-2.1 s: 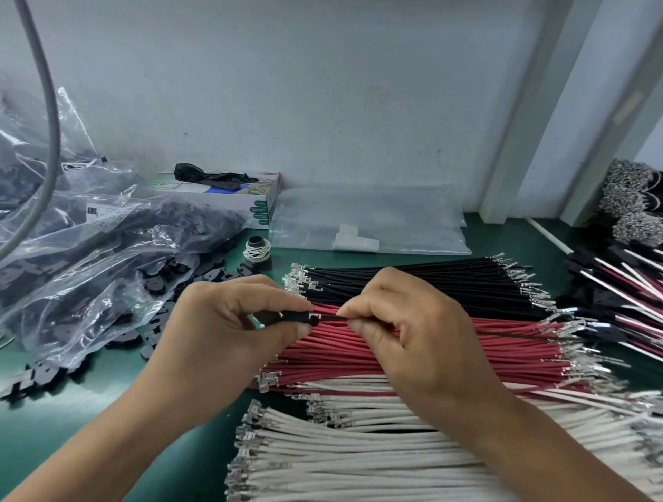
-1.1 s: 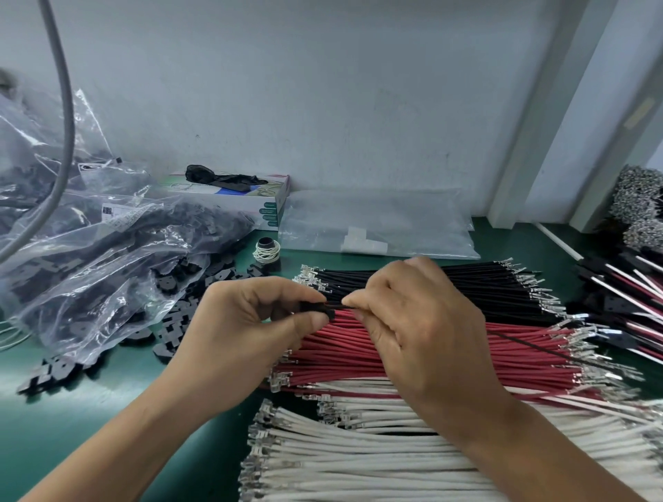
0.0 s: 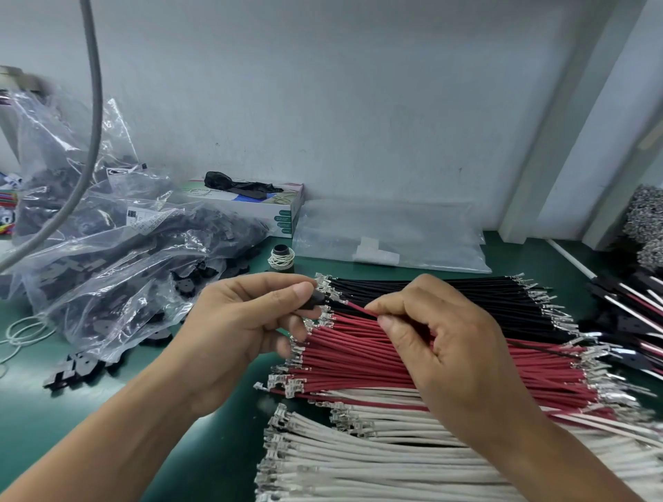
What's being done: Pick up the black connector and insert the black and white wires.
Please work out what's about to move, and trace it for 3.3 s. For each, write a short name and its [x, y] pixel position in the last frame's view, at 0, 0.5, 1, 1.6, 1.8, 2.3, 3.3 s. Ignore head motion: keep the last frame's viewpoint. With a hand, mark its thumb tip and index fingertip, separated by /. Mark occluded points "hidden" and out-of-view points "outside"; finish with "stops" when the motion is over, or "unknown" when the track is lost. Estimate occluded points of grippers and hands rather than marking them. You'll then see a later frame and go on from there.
black connector: [312, 298] [313, 303] [328, 318] [331, 324] [333, 325] [329, 313] [331, 313]
black wire: [506, 344] [512, 343] [503, 355] [513, 357] [513, 355] [367, 325] hidden
red wire: [487, 367] [492, 368] [498, 371] [499, 374] [500, 373] [474, 344] [485, 344]
left hand: [307, 297]/[317, 295] [306, 295]/[320, 301] [327, 306]/[334, 312] [338, 340]/[342, 336] [345, 332]/[338, 337] [338, 323]/[339, 322] [336, 328]/[345, 312]
right hand: [387, 317]/[367, 313] [378, 318]/[366, 318] [374, 323]/[356, 327] [374, 325]/[375, 336] [376, 326]/[376, 338] [369, 339]/[383, 342] [385, 313]/[377, 324]

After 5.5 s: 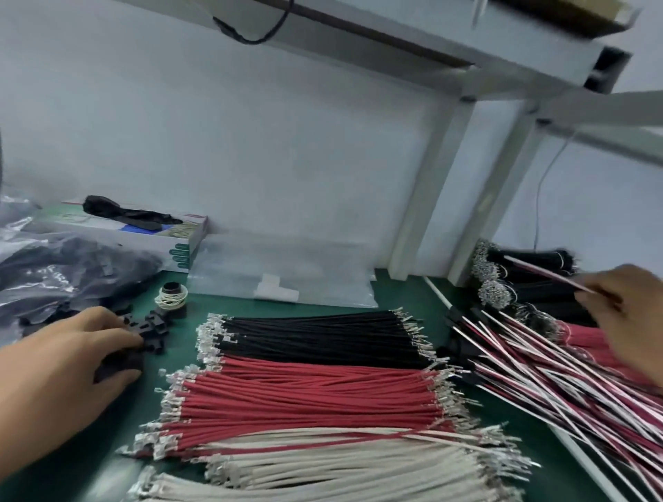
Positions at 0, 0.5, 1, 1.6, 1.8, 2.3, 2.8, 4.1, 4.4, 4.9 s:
black connector: [496, 256] [457, 314] hidden hidden hidden hidden hidden hidden hidden hidden
black connector: hidden hidden hidden [113, 330] [111, 339] [174, 323] [210, 350] [218, 375] [223, 361] [193, 345]
black wire: hidden hidden [342, 324] [367, 308] [377, 264] [391, 361] [373, 376] [371, 399] [381, 386] [353, 380]
left hand: [114, 381]/[125, 340] [125, 360]/[140, 348] [124, 342]/[140, 328] [112, 344]/[133, 320] [123, 354]/[142, 335] [178, 343]/[184, 305] [216, 375]/[218, 339] [224, 396]/[230, 367] [226, 379]/[230, 348] [207, 356]/[208, 330]
right hand: [555, 301]/[547, 294] [460, 311]/[450, 303] [276, 311]/[271, 309] [287, 293]/[279, 294] [305, 262]/[283, 249] [301, 345]/[295, 341] [294, 349]/[282, 345] [257, 366]/[257, 374] [270, 351]/[270, 349] [240, 401]/[244, 403]

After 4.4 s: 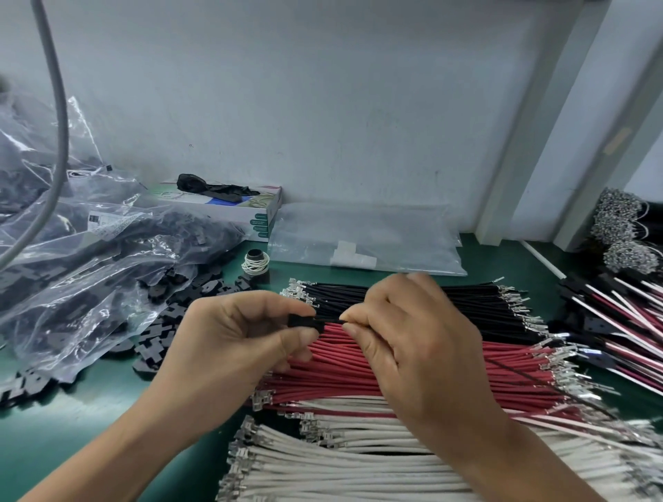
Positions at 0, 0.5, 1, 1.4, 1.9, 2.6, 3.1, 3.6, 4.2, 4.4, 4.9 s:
black connector: [306, 323] [276, 306] [275, 304] [289, 310] [292, 316] [295, 333] [301, 337] [289, 323] [292, 327] [289, 323] [288, 321]
black wire: [487, 360] [451, 351] [472, 347] [483, 352] [487, 361] [477, 373] [481, 371] [421, 348] [413, 345] [420, 346] hidden
red wire: hidden [460, 376] [458, 363] [462, 365] [464, 365] [467, 384] [472, 381] [431, 355] [437, 360] [440, 357] [331, 340]
white wire: hidden hidden hidden hidden hidden hidden hidden hidden [447, 474] [442, 441] [473, 390]
left hand: [310, 342]/[312, 311] [290, 318]/[289, 292] [273, 305]/[276, 288] [284, 303]/[294, 305] [282, 308]/[298, 312] [308, 352]/[309, 323] [312, 355]/[313, 325] [304, 337]/[302, 310] [306, 339]/[306, 312] [301, 340]/[304, 309] [297, 341]/[301, 310]
right hand: [352, 315]/[352, 313] [324, 364]/[328, 367] [355, 342]/[334, 331] [352, 329]/[338, 320] [355, 321]/[345, 316] [344, 343]/[341, 349] [344, 341]/[346, 348] [286, 473]/[274, 430] [286, 471]/[276, 431] [317, 402]/[309, 385] [354, 337]/[355, 349]

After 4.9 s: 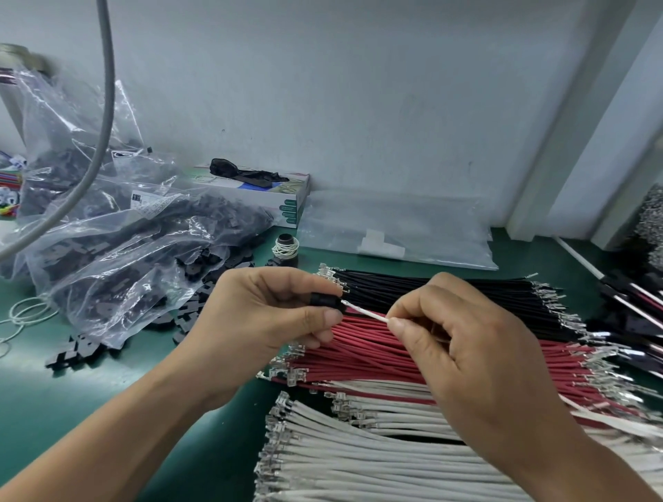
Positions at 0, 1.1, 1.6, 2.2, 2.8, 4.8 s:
black connector: [326, 301] [334, 323] [335, 317] [332, 316] [339, 321] hidden
white wire: [518, 378] [546, 388] [524, 385] [517, 384] [534, 388] hidden
left hand: [336, 321]/[338, 292] [344, 335]/[352, 313] [343, 336]/[347, 310] [348, 330]/[352, 309] [347, 340]/[351, 309] unknown
right hand: [393, 319]/[393, 332] [384, 321]/[386, 335] [381, 318]/[378, 326] [376, 316]/[375, 327] [375, 321]/[375, 330] unknown

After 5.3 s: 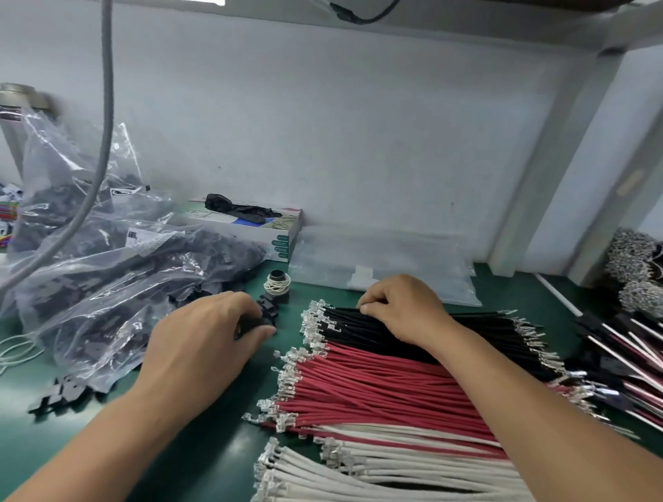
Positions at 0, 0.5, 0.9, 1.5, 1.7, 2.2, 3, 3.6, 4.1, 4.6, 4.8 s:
black connector: [252, 322] [279, 314] [322, 350] [326, 363] [330, 373] [333, 373] [295, 323] [312, 336] [314, 342] [312, 343] [313, 351]
black wire: [440, 321] [519, 310] [508, 380] [501, 390] [496, 392] [491, 392] [454, 352] [494, 379] [506, 381] [502, 384] [500, 385]
red wire: hidden hidden hidden hidden hidden hidden [472, 397] [484, 399] [488, 394] [495, 385] [502, 395]
left hand: [276, 331]/[258, 321] [289, 328]/[303, 299] [335, 373]/[333, 341] [335, 382]/[344, 357] [342, 391]/[351, 370] [343, 388]/[350, 367] [305, 334]/[306, 317] [310, 336]/[319, 335] [311, 333]/[323, 339] [311, 329]/[321, 339] [316, 339]/[324, 347]
right hand: [361, 304]/[356, 304] [406, 286]/[397, 286] [389, 350]/[388, 351] [378, 369]/[373, 370] [369, 373]/[367, 377] [361, 365]/[361, 371] [368, 376]/[365, 379] [381, 354]/[363, 342] [386, 358]/[363, 340] [397, 359]/[370, 342] [390, 361]/[363, 345]

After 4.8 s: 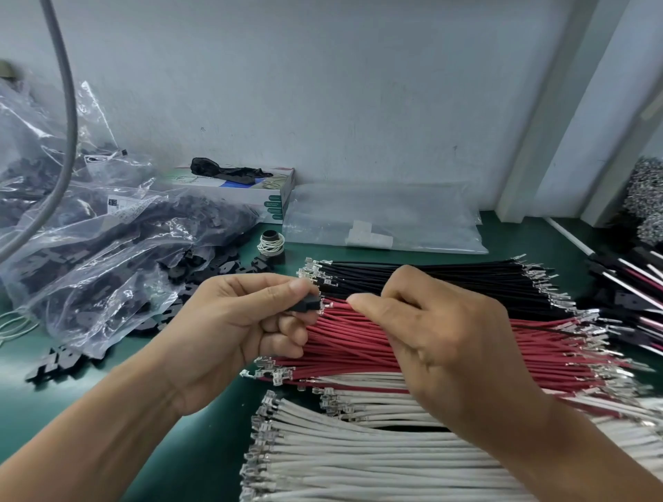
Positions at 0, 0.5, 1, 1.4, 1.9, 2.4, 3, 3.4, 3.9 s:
black connector: [306, 303] [313, 297] [317, 307] [323, 311] [330, 302] [325, 305] [331, 309] [332, 314] [336, 331]
black wire: [505, 323] [501, 326] [505, 333] [504, 335] [473, 325] [474, 328] hidden hidden hidden
red wire: [508, 333] [499, 340] [505, 348] [506, 350] [483, 330] [485, 334] hidden hidden hidden
white wire: hidden hidden hidden hidden hidden [509, 417] [523, 385] [522, 379] [541, 379]
left hand: [307, 290]/[318, 299] [316, 318]/[321, 288] [326, 325]/[331, 298] [332, 325]/[338, 306] [329, 318]/[333, 300] [334, 323]/[336, 300] [339, 330]/[345, 304] [343, 335]/[348, 307] [358, 349]/[364, 329]
right hand: [388, 308]/[359, 294] [376, 303]/[359, 294] [367, 316]/[363, 320] [365, 317]/[364, 324] [386, 416]/[386, 403] [377, 416]/[375, 394] [400, 327]/[386, 325] [397, 327]/[385, 321] [386, 328]/[381, 322]

